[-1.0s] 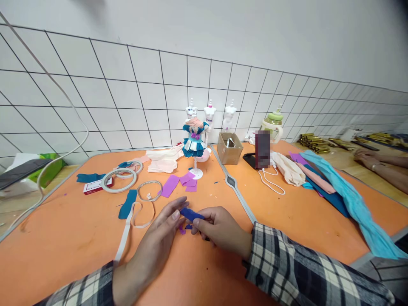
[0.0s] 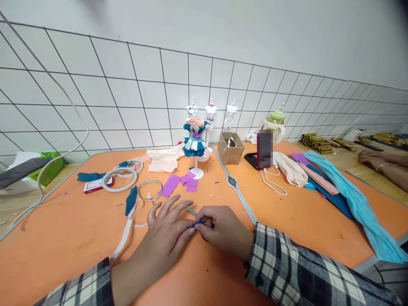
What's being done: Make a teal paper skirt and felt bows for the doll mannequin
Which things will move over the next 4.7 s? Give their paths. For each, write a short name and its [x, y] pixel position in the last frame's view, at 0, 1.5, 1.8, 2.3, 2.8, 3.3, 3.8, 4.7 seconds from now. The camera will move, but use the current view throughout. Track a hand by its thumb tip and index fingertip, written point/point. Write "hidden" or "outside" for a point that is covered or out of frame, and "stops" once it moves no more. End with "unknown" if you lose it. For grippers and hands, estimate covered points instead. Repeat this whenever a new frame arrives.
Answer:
blue felt piece: [198, 224] [168, 197] [164, 195] [169, 197] [177, 203] [177, 203] [177, 202] [179, 206]
black-handled scissors: [193, 213] [200, 207] [201, 205] [195, 224] [196, 221] stops
left hand: [191, 229]/[197, 227] [169, 197]/[170, 216] [164, 197]/[167, 214] [168, 199]/[166, 218] [175, 206]/[171, 222] [174, 206]/[171, 222] [174, 206]/[170, 223] [178, 207]/[173, 224]
right hand: [199, 229]/[195, 229] [210, 219]/[203, 209] [201, 213]/[196, 206] [193, 261]/[195, 235] [193, 251]/[200, 236] [193, 246]/[199, 234] stops

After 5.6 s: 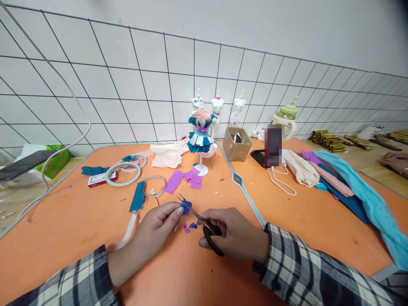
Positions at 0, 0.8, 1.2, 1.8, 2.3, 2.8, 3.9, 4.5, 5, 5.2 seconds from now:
blue felt piece: [186, 207] [186, 206] [187, 208] [187, 208] [187, 209] [187, 210] [181, 207] [193, 226] [190, 222] [185, 208]
black-handled scissors: [203, 222] [204, 223] [203, 221] [204, 220] [204, 223] [204, 221] [212, 202] [206, 203] stops
left hand: [184, 209]/[179, 225] [183, 208]/[185, 215] [185, 211]/[188, 217] [185, 210]/[187, 217] [186, 211]/[188, 218] [186, 211]/[188, 219] [186, 208]/[181, 208] [196, 228]/[196, 231] [192, 227]/[194, 221] [180, 212]/[175, 200]
right hand: [199, 247]/[201, 235] [200, 247]/[203, 234] [199, 244]/[202, 234] [199, 240]/[204, 234] [200, 246]/[203, 235] [200, 242]/[201, 233] [219, 211]/[214, 202] [205, 222]/[201, 217] [199, 227]/[196, 222] [193, 210]/[191, 211]

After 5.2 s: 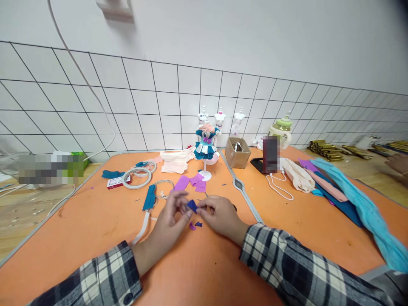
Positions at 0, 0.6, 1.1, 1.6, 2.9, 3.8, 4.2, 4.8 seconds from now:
blue felt piece: [192, 206] [192, 201] [192, 204] [197, 213] [197, 212] [197, 223] [195, 225] [183, 196]
black-handled scissors: [210, 196] [210, 196] [210, 196] [210, 196] [210, 196] [210, 196] [210, 196] [216, 205]
left hand: [188, 208]/[184, 198] [195, 208]/[194, 212] [196, 209]/[190, 217] [198, 216]/[193, 224] [199, 211]/[196, 210] [204, 225]/[200, 228] [199, 225]/[201, 224] [185, 200]/[188, 188]
right hand: [199, 209]/[197, 209] [199, 209]/[196, 210] [200, 210]/[197, 212] [198, 214]/[199, 213] [209, 206]/[209, 209] [205, 211]/[207, 213] [203, 203]/[206, 206] [223, 220]/[220, 211]

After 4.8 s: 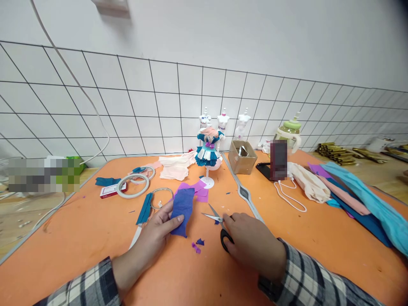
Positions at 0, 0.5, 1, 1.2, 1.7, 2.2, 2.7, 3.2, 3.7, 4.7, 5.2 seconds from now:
blue felt piece: [182, 211] [181, 211] [177, 213] [178, 214] [184, 221] [185, 221] [185, 221] [186, 227] [183, 230] [187, 237] [188, 240]
black-handled scissors: [221, 222] [226, 228] [216, 239] [222, 242] [211, 245] [212, 245] [211, 243] [211, 245] [213, 244] [214, 248] [213, 252]
left hand: [185, 216]/[188, 200] [187, 213]/[187, 201] [178, 218]/[183, 202] [179, 219]/[183, 200] [185, 227]/[191, 206] [185, 226]/[191, 206] [186, 225]/[190, 199] [188, 228]/[191, 217] [195, 228]/[191, 228] [200, 239]/[192, 240] [202, 246]/[189, 244]
right hand: [228, 237]/[225, 225] [237, 239]/[232, 236] [222, 257]/[210, 246] [224, 260]/[216, 257] [212, 268]/[209, 260] [210, 266]/[208, 258] [209, 268]/[204, 255] [212, 266]/[205, 259] [216, 259]/[206, 257] [216, 265]/[210, 263] [215, 270]/[208, 265]

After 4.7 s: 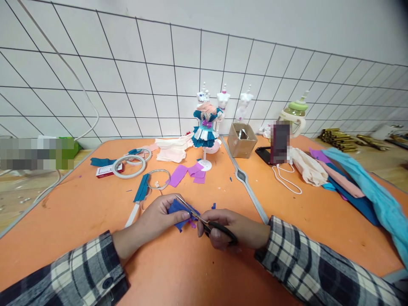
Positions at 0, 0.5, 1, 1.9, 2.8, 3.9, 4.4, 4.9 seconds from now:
blue felt piece: [180, 213] [181, 216] [182, 220] [183, 225] [182, 226] [174, 211] [178, 216] [172, 212]
black-handled scissors: [206, 223] [204, 226] [202, 228] [200, 232] [200, 233] [222, 186] [225, 188] [225, 188]
left hand: [193, 215]/[186, 217] [195, 221]/[183, 220] [195, 226]/[185, 224] [196, 230]/[185, 226] [196, 234]/[185, 229] [182, 214]/[190, 201] [182, 219]/[196, 211] [177, 212]/[193, 196]
right hand: [208, 237]/[202, 236] [206, 242]/[200, 238] [203, 245]/[198, 239] [201, 248]/[197, 242] [201, 251]/[196, 244] [227, 195]/[224, 185] [204, 221]/[199, 202] [202, 221]/[205, 201]

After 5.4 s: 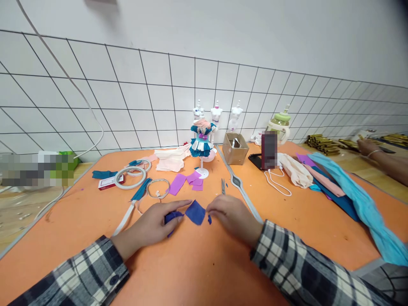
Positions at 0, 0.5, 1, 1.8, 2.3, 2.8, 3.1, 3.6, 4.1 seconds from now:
blue felt piece: [173, 217] [175, 209] [177, 207] [173, 202] [177, 212] [182, 203] [183, 200] [193, 200] [193, 200]
blue felt square: [196, 212] [196, 212] [195, 220] [188, 216] [187, 220] [190, 227] [189, 228] [192, 218] [193, 220]
small purple and blue felt scraps: [208, 213] hidden hidden [234, 141] hidden hidden hidden hidden hidden
left hand: [179, 218]/[190, 204] [176, 204]/[177, 189] [195, 243]/[205, 223] [177, 223]/[195, 220] [173, 211]/[186, 209] [176, 208]/[184, 198] [175, 213]/[183, 207] [194, 241]/[192, 244] [193, 237]/[192, 239]
right hand: [212, 210]/[207, 215] [211, 224]/[209, 226] [221, 199]/[217, 202] [237, 148]/[231, 146] [195, 233]/[195, 234] [199, 236]/[199, 237] [199, 240]/[196, 239] [198, 235]/[202, 237] [201, 231]/[197, 233]

